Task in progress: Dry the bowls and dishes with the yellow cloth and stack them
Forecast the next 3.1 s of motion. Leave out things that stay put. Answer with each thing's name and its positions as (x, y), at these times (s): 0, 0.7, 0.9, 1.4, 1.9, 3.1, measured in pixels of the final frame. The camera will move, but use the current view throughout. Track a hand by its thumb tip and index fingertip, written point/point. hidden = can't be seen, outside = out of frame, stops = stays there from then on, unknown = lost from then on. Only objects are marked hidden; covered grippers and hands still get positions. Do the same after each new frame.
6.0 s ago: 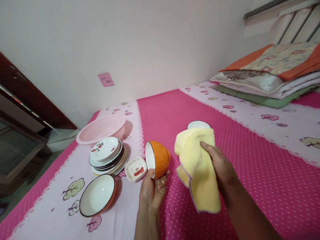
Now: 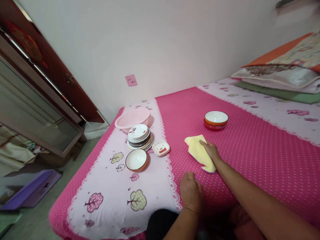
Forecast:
left hand: (193, 183)/(194, 176) (193, 181)/(193, 175) (193, 182)/(193, 175) (194, 183)/(193, 175) (193, 179)/(194, 175) (140, 162)/(133, 162)
right hand: (200, 142)/(200, 145) (205, 141)/(205, 147) (205, 142)/(205, 148) (207, 144)/(206, 145) (192, 146)/(201, 136) unknown

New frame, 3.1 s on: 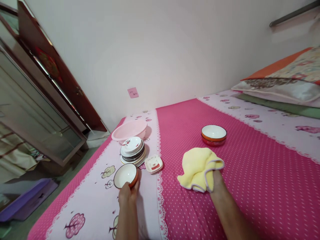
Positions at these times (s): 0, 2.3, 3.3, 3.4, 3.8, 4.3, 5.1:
yellow cloth: hidden (177, 175) (182, 172) (179, 177) (181, 184) (179, 185) (183, 186)
orange bowl with white inside: (126, 176) hidden (172, 170) (170, 170) (172, 171) (171, 172) (170, 169)

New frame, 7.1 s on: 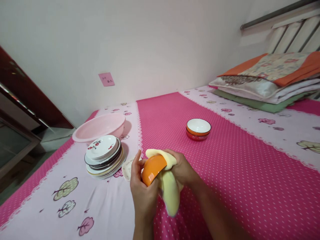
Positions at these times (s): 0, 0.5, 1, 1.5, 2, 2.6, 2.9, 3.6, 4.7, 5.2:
yellow cloth: (169, 183) (159, 185) (176, 190) (165, 185) (159, 168) (173, 162) (174, 158) (167, 178) (176, 193) (165, 187)
orange bowl with white inside: (154, 169) (147, 164) (157, 177) (148, 163) (146, 162) (150, 165) (152, 166) (152, 171) (160, 177) (151, 168)
left hand: (158, 172)/(139, 151) (146, 166)/(138, 154) (163, 174)/(155, 159) (144, 162)/(145, 153) (144, 163)/(140, 155) (150, 163)/(149, 154) (152, 162)/(145, 154) (155, 162)/(159, 159) (168, 170)/(158, 162) (152, 165)/(141, 155)
right hand: (161, 168)/(156, 157) (156, 166)/(151, 161) (168, 170)/(159, 166) (159, 161)/(157, 153) (153, 171)/(151, 155) (153, 174)/(148, 174) (164, 176)/(161, 180) (166, 163)/(164, 157) (167, 170)/(163, 169) (159, 163)/(156, 158)

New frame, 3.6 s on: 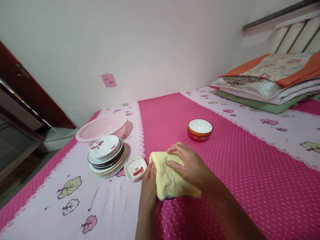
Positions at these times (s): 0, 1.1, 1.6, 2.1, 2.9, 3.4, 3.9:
yellow cloth: (169, 177) (178, 192) (167, 187) (171, 181) (162, 183) (170, 179) (161, 184)
orange bowl with white inside: (154, 171) (162, 176) (153, 167) (155, 168) (149, 168) (154, 175) (147, 166)
left hand: (157, 162)/(161, 160) (169, 170)/(160, 162) (154, 165)/(143, 155) (160, 168)/(151, 156) (147, 172)/(135, 159) (158, 173)/(150, 159) (144, 170)/(132, 159)
right hand: (167, 163)/(165, 157) (169, 170)/(165, 169) (161, 163)/(158, 158) (162, 166)/(159, 160) (155, 168)/(154, 160) (166, 170)/(158, 163) (154, 168)/(152, 159)

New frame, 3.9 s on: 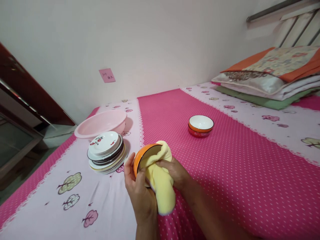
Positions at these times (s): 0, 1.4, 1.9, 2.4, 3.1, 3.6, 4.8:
yellow cloth: (162, 180) (168, 175) (175, 175) (177, 167) (180, 157) (178, 183) (164, 190)
orange bowl with white inside: (147, 161) (151, 160) (157, 168) (156, 160) (158, 162) (160, 165) hidden
left hand: (144, 166)/(132, 155) (145, 159)/(143, 151) (147, 157)/(157, 151) (155, 157)/(156, 151) (155, 157)/(155, 152) (158, 160)/(162, 154) unknown
right hand: (155, 164)/(152, 155) (161, 160)/(159, 154) (166, 157)/(165, 148) unknown

